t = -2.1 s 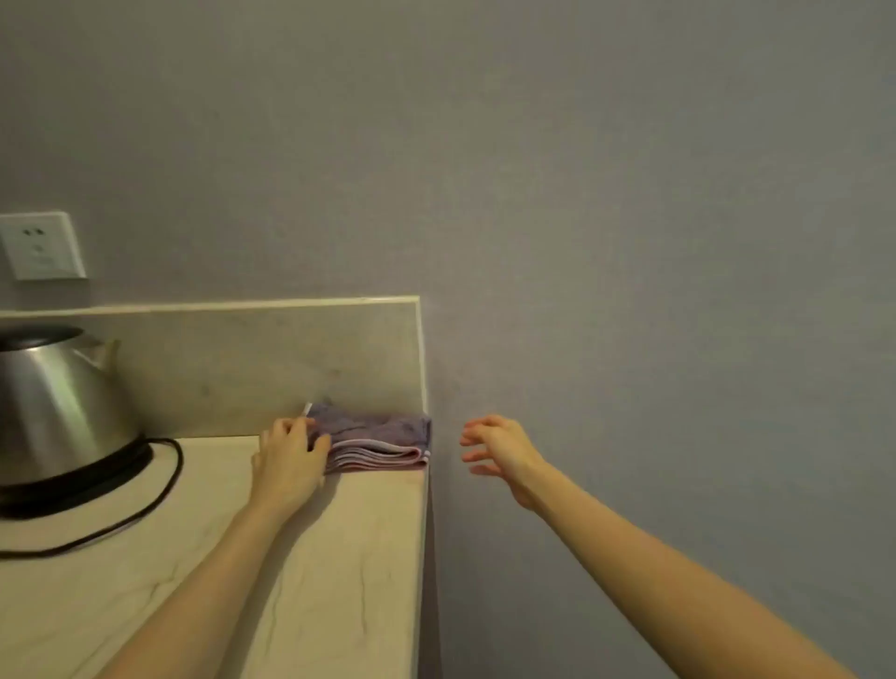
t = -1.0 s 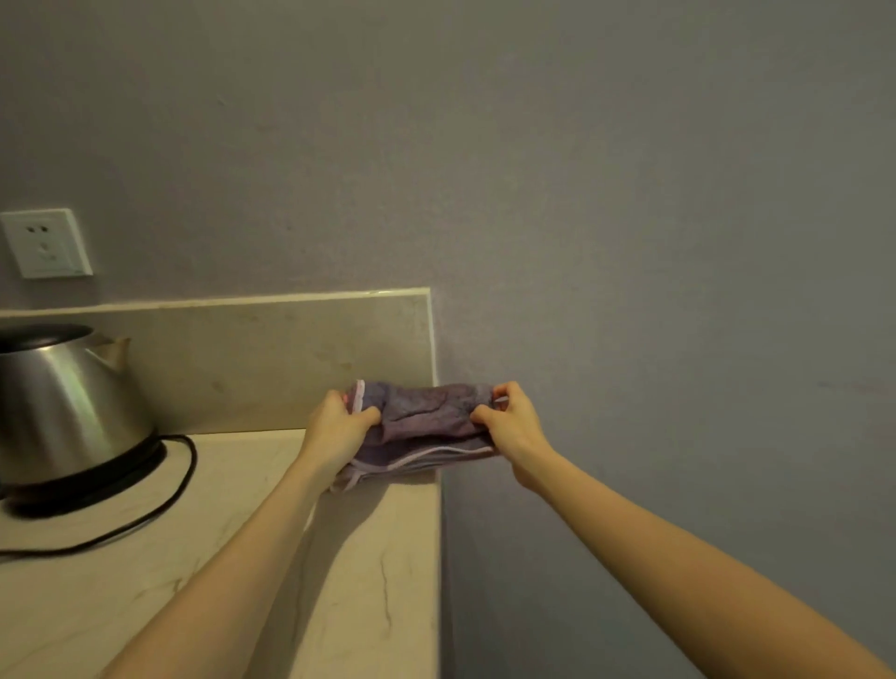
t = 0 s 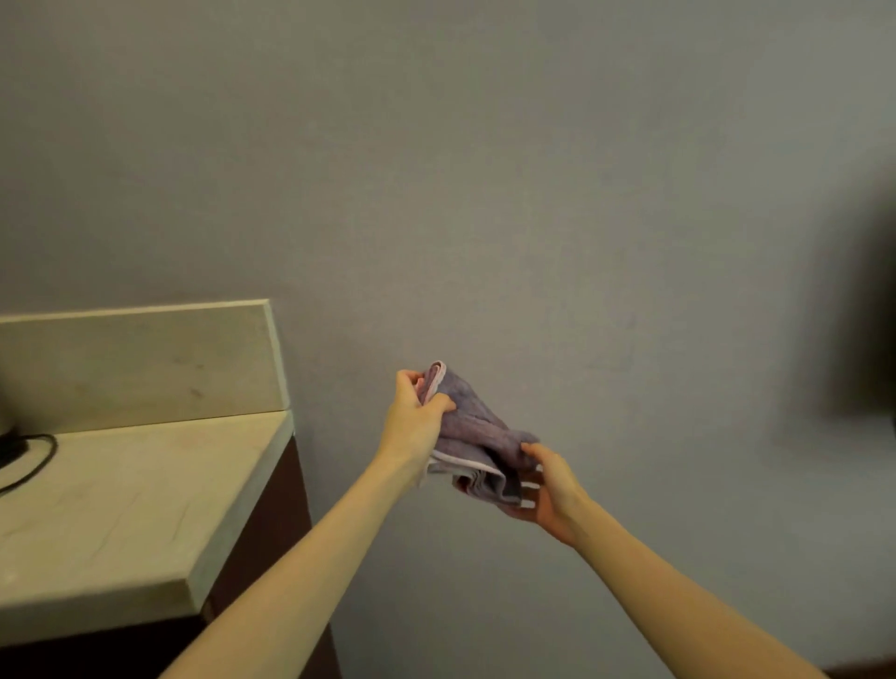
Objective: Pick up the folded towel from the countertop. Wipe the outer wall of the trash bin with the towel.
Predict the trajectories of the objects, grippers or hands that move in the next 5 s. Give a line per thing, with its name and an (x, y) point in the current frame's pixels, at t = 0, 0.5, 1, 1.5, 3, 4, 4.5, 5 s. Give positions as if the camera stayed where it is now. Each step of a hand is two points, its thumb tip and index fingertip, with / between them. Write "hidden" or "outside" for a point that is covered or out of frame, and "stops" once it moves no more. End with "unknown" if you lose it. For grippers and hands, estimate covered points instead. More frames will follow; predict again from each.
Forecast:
folded purple towel: (476, 438) (501, 473) (494, 569) outside outside outside outside outside
left hand: (449, 402)/(435, 384) (485, 454)/(467, 428) (457, 585)/(455, 572) (464, 658)/(451, 629) outside outside outside outside
right hand: (518, 449)/(506, 462) (532, 477)/(484, 507) (492, 546)/(516, 521) outside/(486, 634) outside outside outside outside

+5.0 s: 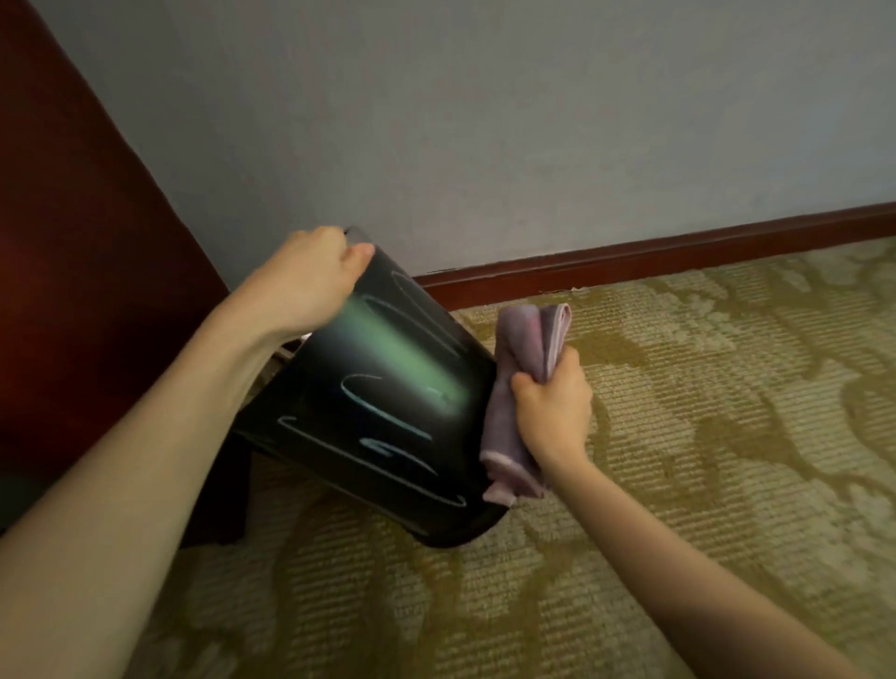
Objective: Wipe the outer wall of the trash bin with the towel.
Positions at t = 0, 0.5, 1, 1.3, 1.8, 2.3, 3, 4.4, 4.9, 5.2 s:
folded purple towel: (519, 399) (500, 381) (488, 402) (496, 372) (502, 383) (488, 413) (466, 365) (450, 391) (474, 342) (458, 335)
black trash bin with silver rim: (381, 392) (350, 392) (357, 388) (363, 398) (361, 399) (355, 410) (370, 422) (384, 439) (368, 439) (374, 436)
left hand: (368, 237)/(341, 266) (324, 240)/(302, 274) (348, 242)/(320, 276) (348, 264)/(322, 295) (349, 250)/(326, 284) (345, 247)/(320, 267) (365, 254)/(341, 285) (393, 260)/(369, 288) (403, 282)/(368, 312) (375, 277)/(343, 310)
right hand: (521, 375)/(542, 361) (508, 353)/(526, 316) (488, 377)/(516, 330) (493, 331)/(500, 311) (506, 359)/(524, 322) (483, 398)/(511, 352) (471, 346)/(503, 298) (450, 391)/(490, 335) (472, 290)/(478, 288) (463, 290)/(474, 286)

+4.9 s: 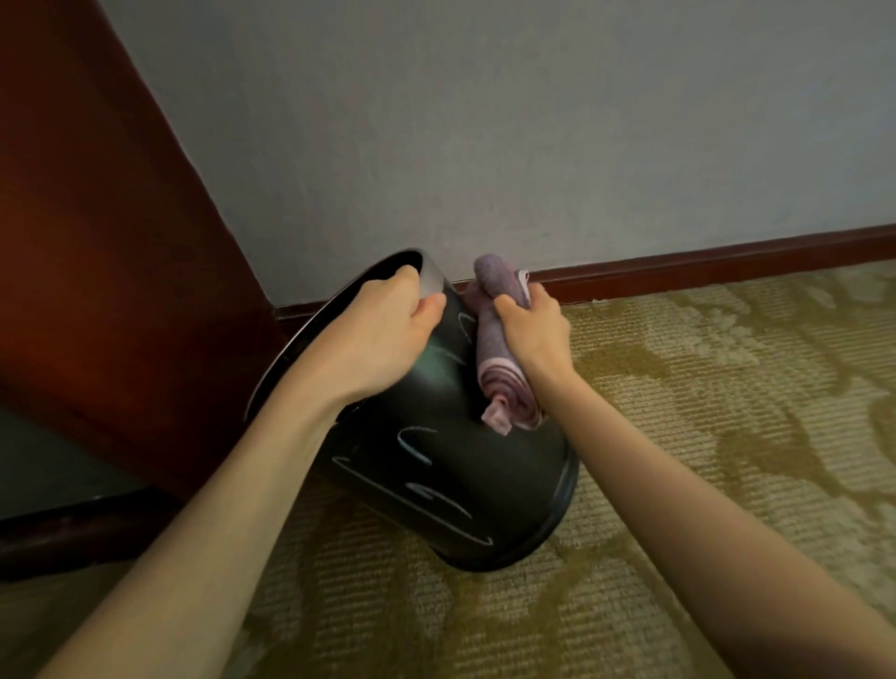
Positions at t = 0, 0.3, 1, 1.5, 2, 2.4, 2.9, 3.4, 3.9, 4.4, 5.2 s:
folded purple towel: (501, 346) (486, 339) (443, 367) (449, 317) (423, 366) (447, 329) (458, 317) (439, 377) (494, 363) (556, 430) (489, 369)
black trash bin with silver rim: (423, 417) (425, 415) (413, 420) (399, 424) (410, 423) (412, 420) (420, 416) (427, 421) (421, 422) (418, 426) (431, 417)
left hand: (440, 285)/(409, 312) (414, 280)/(385, 310) (390, 279)/(369, 309) (397, 282)/(377, 313) (408, 285)/(415, 305) (424, 281)/(432, 301) (424, 273)/(441, 293) (424, 268)/(423, 312) (418, 278)/(413, 313) (400, 276)/(400, 312) (418, 274)/(426, 297)
right hand: (502, 296)/(506, 295) (493, 296)/(502, 292) (435, 335)/(477, 290) (455, 270)/(471, 266) (430, 352)/(471, 303) (460, 282)/(471, 276) (477, 276)/(488, 273) (440, 364)/(487, 316) (501, 321)/(509, 321) (566, 391)/(588, 389) (490, 352)/(523, 312)

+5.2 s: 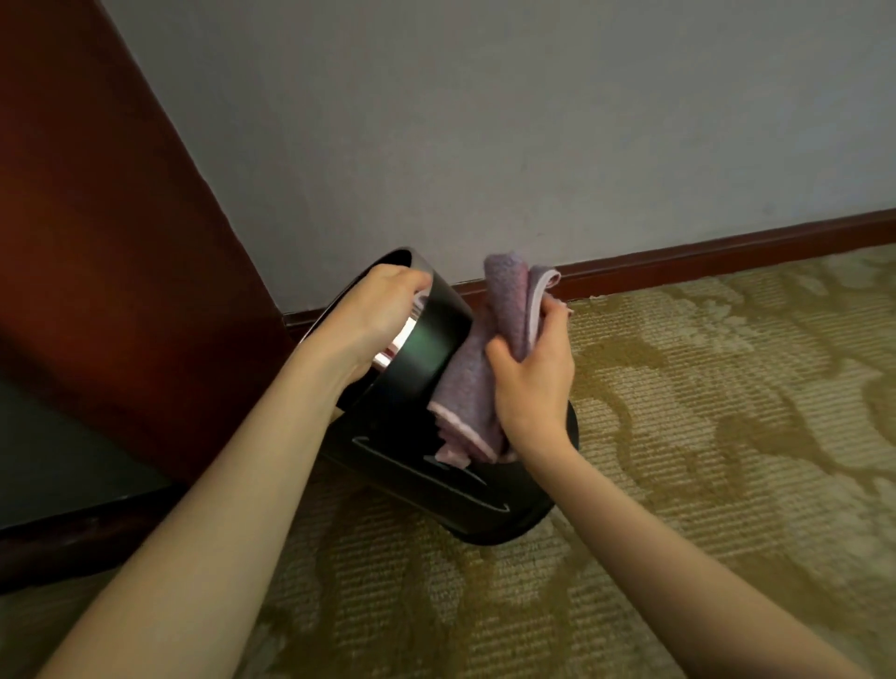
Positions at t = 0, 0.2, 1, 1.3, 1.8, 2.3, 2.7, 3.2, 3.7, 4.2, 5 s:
folded purple towel: (493, 357) (558, 402) (709, 465) (678, 479) (662, 502) (667, 476) (627, 420) (546, 402) (523, 381) (553, 386) (527, 362)
black trash bin with silver rim: (441, 403) (442, 400) (527, 428) (553, 445) (546, 453) (530, 448) (482, 433) (440, 390) (418, 395) (432, 403) (443, 393)
left hand: (424, 271)/(432, 292) (431, 265)/(434, 291) (671, 383)/(641, 380) (653, 471)/(622, 451) (574, 483)/(515, 482) (637, 448)/(581, 466) (510, 310)/(496, 318) (421, 229)/(394, 260) (392, 255)/(356, 307) (391, 252)/(374, 310) (425, 245)/(405, 300)
right hand: (493, 341)/(523, 303) (556, 384)/(581, 355) (716, 436)/(726, 419) (689, 444)/(697, 432) (671, 466)/(679, 456) (680, 441)/(687, 426) (633, 385)/(640, 375) (548, 374)/(569, 339) (513, 362)/(530, 324) (554, 354)/(567, 344) (526, 321)/(532, 314)

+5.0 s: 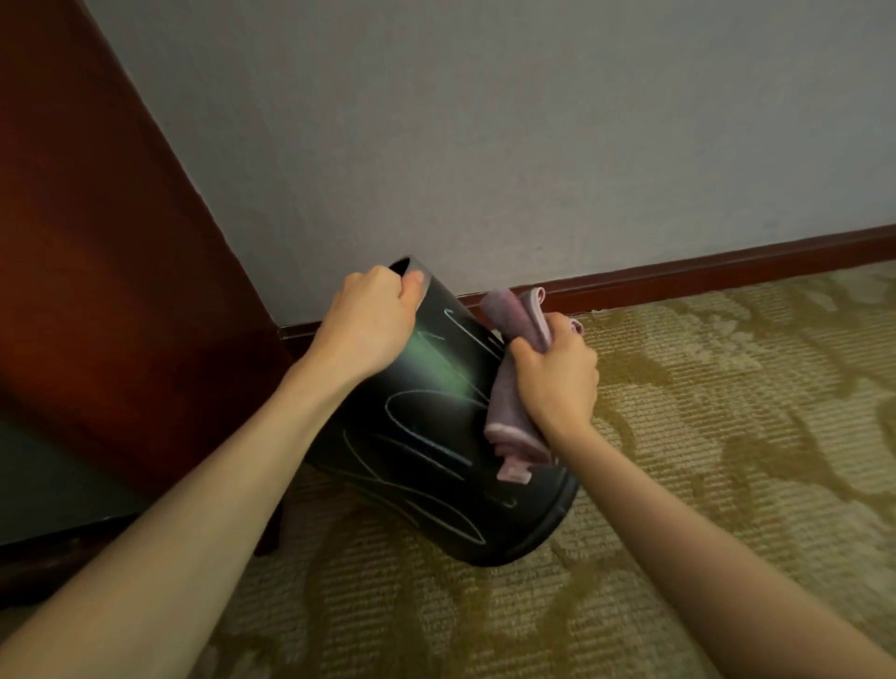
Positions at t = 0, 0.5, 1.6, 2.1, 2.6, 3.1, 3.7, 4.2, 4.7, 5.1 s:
folded purple towel: (521, 382) (524, 374) (509, 352) (506, 387) (498, 364) (489, 335) (456, 352) (451, 301) (580, 424) (557, 411)
black trash bin with silver rim: (431, 416) (440, 420) (437, 423) (445, 422) (445, 430) (435, 430) (444, 428) (433, 422) (439, 416) (453, 418)
left hand: (414, 262)/(392, 319) (414, 267)/(386, 319) (420, 282)/(393, 336) (443, 269)/(418, 313) (451, 292)/(425, 343) (435, 292)/(423, 337) (431, 286)/(435, 330) (422, 277)/(424, 328) (422, 261)/(406, 297) (455, 264)/(444, 303)
right hand: (520, 340)/(526, 333) (525, 335)/(530, 329) (496, 307)/(502, 298) (503, 375)/(537, 339) (498, 316)/(510, 317) (491, 289)/(500, 291) (458, 309)/(483, 287) (453, 259)/(459, 257) (574, 392)/(580, 385) (571, 373)/(583, 367)

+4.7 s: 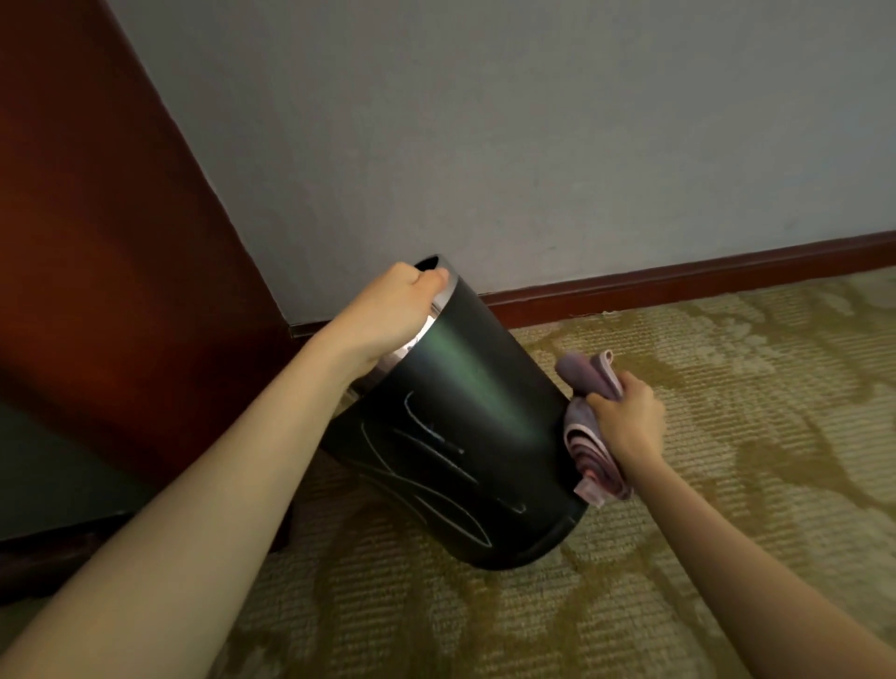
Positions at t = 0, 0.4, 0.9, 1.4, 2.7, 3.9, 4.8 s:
folded purple towel: (594, 427) (572, 414) (505, 358) (579, 410) (747, 491) (721, 499) (544, 420)
black trash bin with silver rim: (455, 417) (469, 420) (441, 416) (443, 419) (547, 462) (524, 476) (427, 404)
left hand: (439, 261)/(424, 298) (473, 265)/(461, 304) (423, 265)/(414, 300) (418, 268)/(399, 303) (708, 428)/(668, 423) (567, 394)/(516, 441) (360, 287)/(347, 350)
right hand: (589, 395)/(594, 388) (586, 376)/(599, 370) (510, 329)/(521, 310) (583, 382)/(589, 376) (746, 447)/(757, 433) (733, 456)/(736, 436) (546, 392)/(567, 365)

